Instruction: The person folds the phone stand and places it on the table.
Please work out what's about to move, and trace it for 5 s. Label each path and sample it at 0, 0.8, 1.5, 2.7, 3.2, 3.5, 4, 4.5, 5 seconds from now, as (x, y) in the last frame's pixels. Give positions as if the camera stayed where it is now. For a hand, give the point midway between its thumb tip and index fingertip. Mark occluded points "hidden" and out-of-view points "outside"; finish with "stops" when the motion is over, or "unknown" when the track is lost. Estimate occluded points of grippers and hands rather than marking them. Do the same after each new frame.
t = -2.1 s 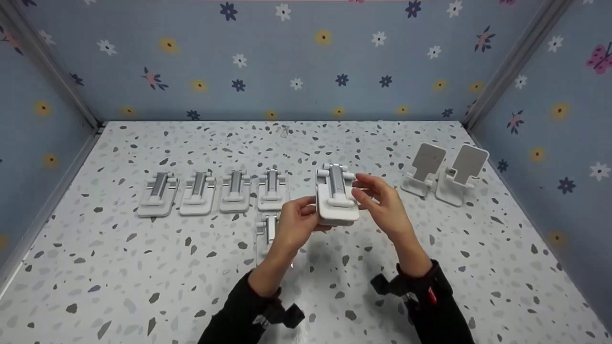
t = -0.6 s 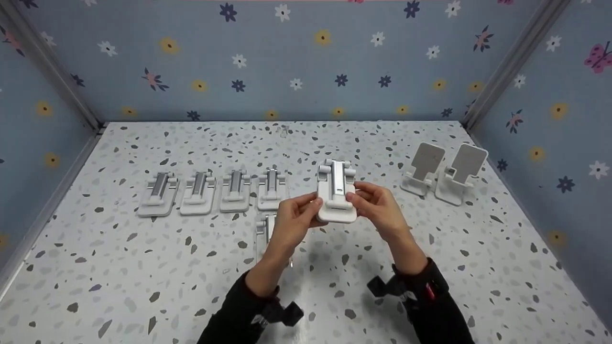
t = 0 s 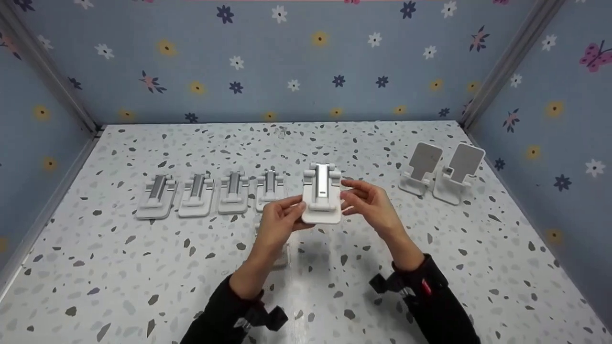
white folding phone stand: (322, 194) (239, 222) (228, 243) stops
white folding phone stand: (421, 170) (421, 170) (418, 170) (380, 176) (358, 186) (355, 188) (352, 191) stops
left hand: (297, 196) (217, 224) (206, 244) (214, 233) (287, 212) (318, 206) (328, 208) stops
right hand: (336, 184) (428, 140) (423, 159) (386, 166) (368, 174) (363, 177) (356, 182) (355, 188) (357, 179)

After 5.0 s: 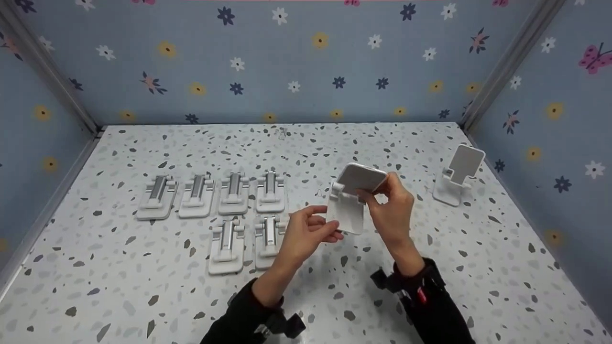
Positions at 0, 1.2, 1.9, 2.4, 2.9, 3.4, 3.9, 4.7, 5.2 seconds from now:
white folding phone stand: (353, 195) (348, 194) (338, 197) stops
right hand: (357, 180) (361, 166) (350, 179) (339, 204) (339, 205) (352, 179) (344, 188) stops

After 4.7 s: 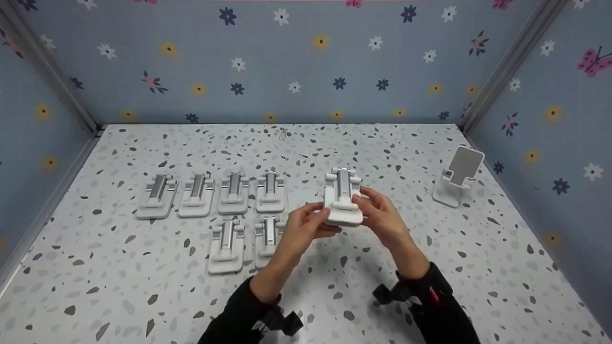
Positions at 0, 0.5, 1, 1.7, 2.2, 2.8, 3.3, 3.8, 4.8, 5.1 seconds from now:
white folding phone stand: (342, 197) (340, 197) (281, 200) (202, 230) (184, 246) (181, 250) stops
white folding phone stand: (458, 177) (458, 177) (458, 177) (458, 177) (458, 177) (455, 179) (427, 175) (394, 178) (349, 188) (346, 189)
left hand: (323, 203) (320, 204) (261, 210) (181, 236) (160, 254) (157, 259) (157, 261) (204, 221) (321, 208) (322, 211)
right hand: (346, 188) (342, 190) (390, 178) (479, 160) (470, 167) (458, 170) (436, 167) (407, 166) (364, 175) (356, 177)

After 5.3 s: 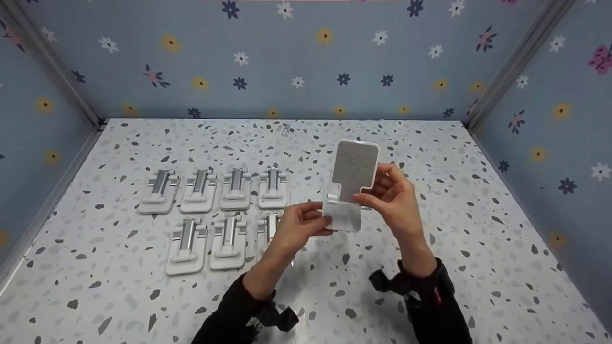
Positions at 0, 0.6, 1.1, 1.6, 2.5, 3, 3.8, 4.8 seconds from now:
white folding phone stand: (349, 186) (349, 188) (350, 190) (352, 193) (352, 193) (349, 194) (340, 201) (336, 199)
right hand: (354, 179) (353, 180) (353, 174) (355, 170) (359, 158) (359, 159) (349, 180) (332, 209)

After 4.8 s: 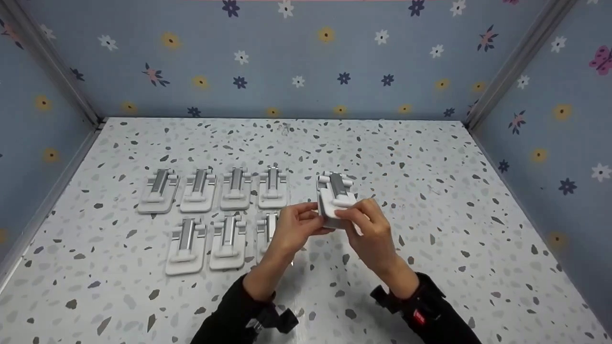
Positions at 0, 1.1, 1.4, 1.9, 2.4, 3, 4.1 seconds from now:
white folding phone stand: (337, 199) (337, 195) (339, 196) (341, 195) (339, 195) (327, 196) (149, 237)
left hand: (318, 206) (317, 203) (317, 203) (320, 198) (321, 204) (305, 205) (124, 245)
right hand: (332, 209) (341, 184) (339, 189) (342, 188) (341, 190) (338, 192) (380, 193)

